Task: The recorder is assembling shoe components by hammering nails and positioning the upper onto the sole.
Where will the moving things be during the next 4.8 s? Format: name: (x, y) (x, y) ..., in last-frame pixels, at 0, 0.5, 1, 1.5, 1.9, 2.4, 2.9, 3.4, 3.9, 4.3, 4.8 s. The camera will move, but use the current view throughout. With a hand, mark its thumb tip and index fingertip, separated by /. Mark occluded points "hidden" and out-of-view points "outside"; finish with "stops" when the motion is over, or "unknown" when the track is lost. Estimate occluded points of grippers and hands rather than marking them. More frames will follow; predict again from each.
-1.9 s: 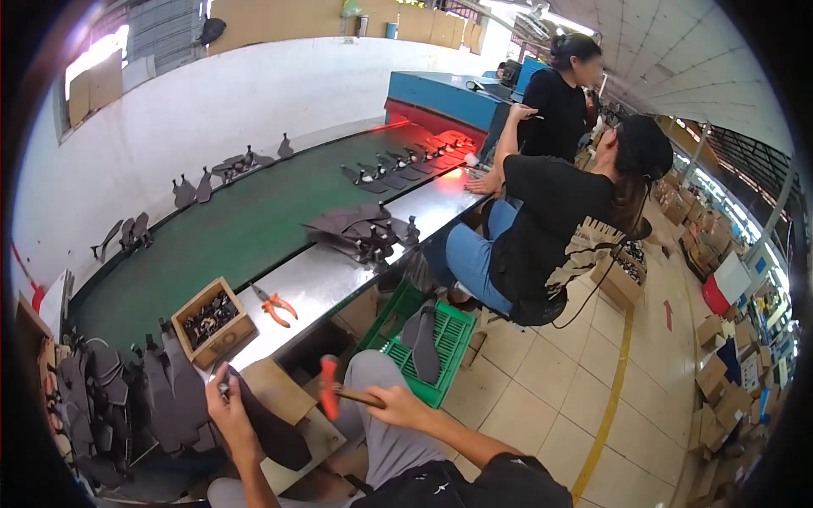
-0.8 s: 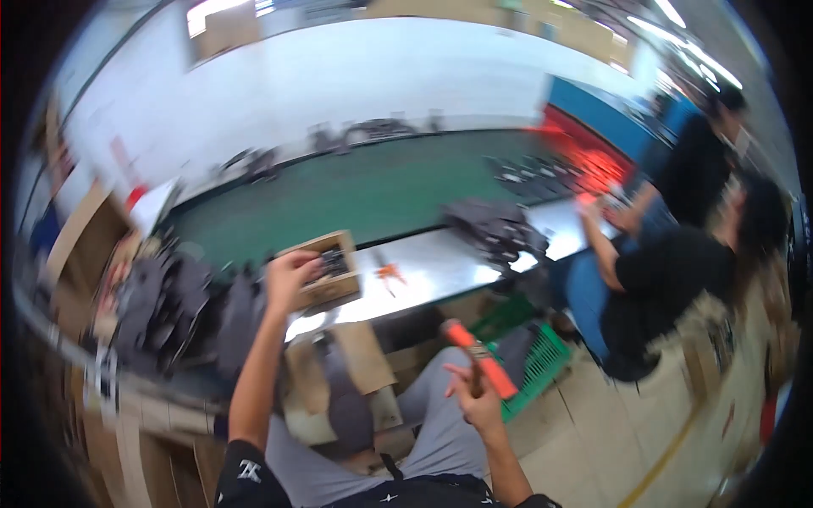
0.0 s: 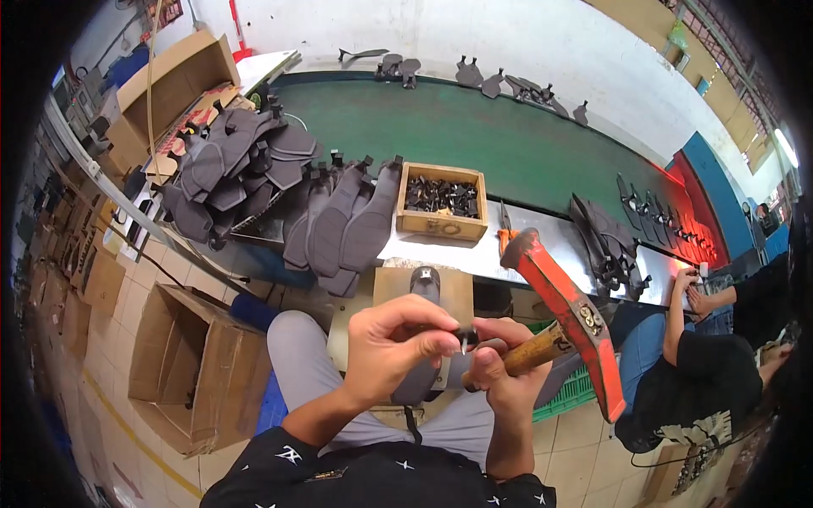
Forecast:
red hammer with wooden handle: (563, 335) (524, 291) (440, 274) (437, 274) (467, 283) (571, 325) (461, 298) (429, 315) (437, 317) stops
dark grey heeled shoe sole: (420, 317) (420, 317) (418, 347) (419, 353) (417, 352) (415, 353) (421, 354) (407, 436) (395, 486) (409, 463) (408, 351)
small black heel tip: (465, 337) (462, 301) (419, 285) (415, 283) (431, 283) (430, 285) (431, 285) (426, 372) (449, 445) (456, 408) hidden
left hand: (451, 341)/(451, 324) (433, 283)/(422, 258) (427, 295)/(425, 278) (432, 294)/(430, 274) (432, 293)/(432, 278) (431, 311)/(404, 245) (426, 304)/(427, 281) (424, 399)/(408, 403) (428, 462)/(436, 470) (445, 433)/(442, 430) (400, 341)/(407, 325)
right hand: (475, 349)/(478, 322) (466, 315)/(470, 308) (441, 291)/(439, 276) (448, 292)/(449, 281) (464, 328)/(465, 306) (512, 360)/(518, 326) (462, 336)/(460, 323) (452, 339)/(448, 309) (449, 468)/(443, 428) (447, 413)/(446, 395) (501, 343)/(514, 311)

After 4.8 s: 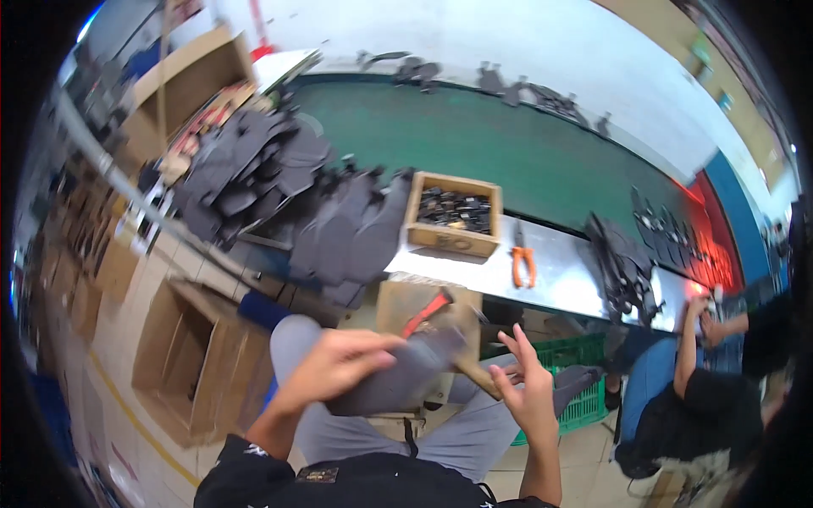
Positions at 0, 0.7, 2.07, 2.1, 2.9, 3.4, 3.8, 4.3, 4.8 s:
red hammer with wooden handle: (438, 321) (438, 321) (553, 420) (552, 418) (559, 372) (507, 335) (458, 277) (423, 299) (463, 285)
dark grey heeled shoe sole: (396, 375) (612, 249) hidden hidden hidden hidden hidden hidden hidden
small black heel tip: hidden hidden hidden hidden (466, 279) (454, 336) (420, 302) (401, 306) (421, 303)
left hand: (389, 363)/(398, 346) (331, 214)/(326, 191) (441, 239)/(436, 223) (444, 224)/(444, 213) (453, 282)/(462, 269) (434, 327)/(423, 301) (426, 314)/(420, 296) stops
right hand: (496, 366)/(511, 333) (607, 280)/(612, 276) (523, 425)/(518, 419) (524, 424)/(519, 418) (512, 374)/(511, 356) (455, 346)/(459, 334) (434, 308)/(437, 295) (431, 316)/(427, 300) (444, 335)/(450, 317)

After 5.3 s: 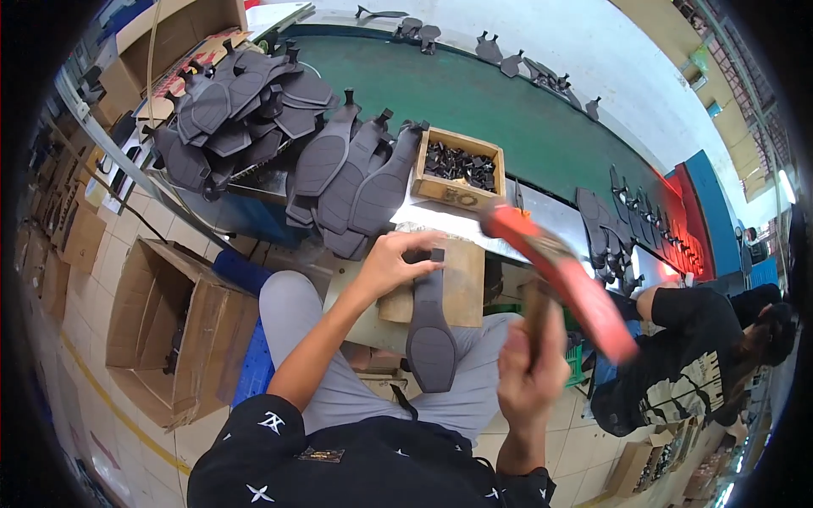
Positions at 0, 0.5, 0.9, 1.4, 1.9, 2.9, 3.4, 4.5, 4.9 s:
red hammer with wooden handle: (544, 287) (481, 278) (444, 287) (436, 310) stops
dark grey heeled shoe sole: (431, 328) (435, 329) (433, 416) (431, 459) (435, 455) (441, 489) (531, 382) (549, 354) (549, 354)
dark grey heeled shoe sole: hidden hidden hidden hidden hidden hidden hidden (580, 191) (408, 256)
dark grey sandal with strap: hidden hidden hidden hidden hidden hidden hidden (577, 222) (532, 228)
small black heel tip: (437, 255) (439, 255) (449, 343) (468, 398) (467, 394) (471, 430) hidden hidden hidden
left hand: (434, 272)/(432, 231) (435, 273)/(435, 245) (448, 369)/(428, 371) (465, 416)/(477, 437) (463, 410)/(473, 428) (471, 452)/(478, 469) (550, 388)/(553, 285) (544, 250)/(550, 184) (423, 236)/(393, 171)
right hand: (502, 336)/(524, 299) (474, 327)/(482, 295) (472, 320)/(468, 291) (489, 399)/(445, 393) (475, 407)/(446, 386) (497, 425)/(439, 418) (534, 395)/(545, 378) (588, 177)/(582, 181) (463, 306)/(517, 262)

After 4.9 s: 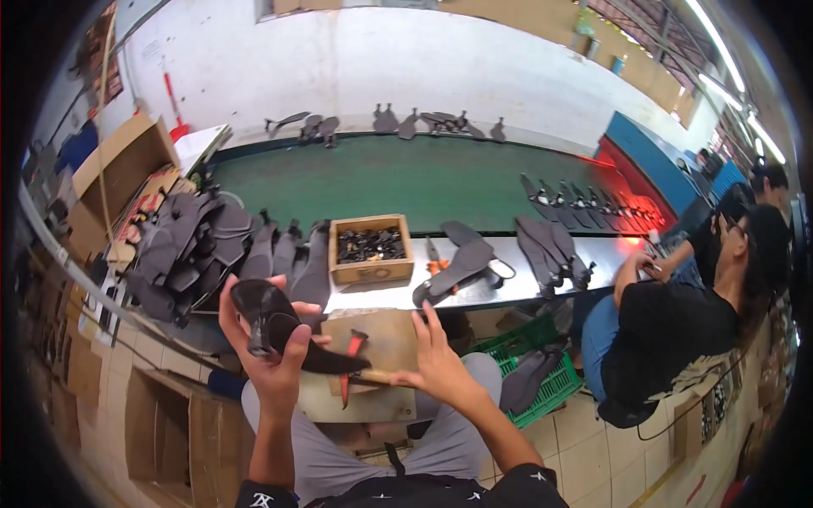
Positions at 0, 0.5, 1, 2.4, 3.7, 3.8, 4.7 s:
red hammer with wooden handle: (371, 375) (502, 405) (510, 394) (385, 303) (489, 322) (402, 324) (375, 375)
dark grey heeled shoe sole: (295, 338) (379, 371) (377, 366) (387, 381) (386, 381) (390, 385) (391, 507)
small black heel tip: hidden hidden hidden (371, 320) (375, 319) (379, 321) (397, 447)
left hand: (293, 321)/(257, 283) (369, 318)/(359, 302) (365, 250)/(364, 248) (375, 329)/(370, 315) (380, 344)/(349, 290) (380, 342)/(368, 304) (380, 465)/(401, 476)
right hand: (391, 364)/(422, 311) (505, 433)/(506, 442) (491, 398)/(486, 410) (392, 323)/(384, 309) (425, 351)/(427, 325) (418, 353)/(419, 330) (399, 458)/(386, 439)

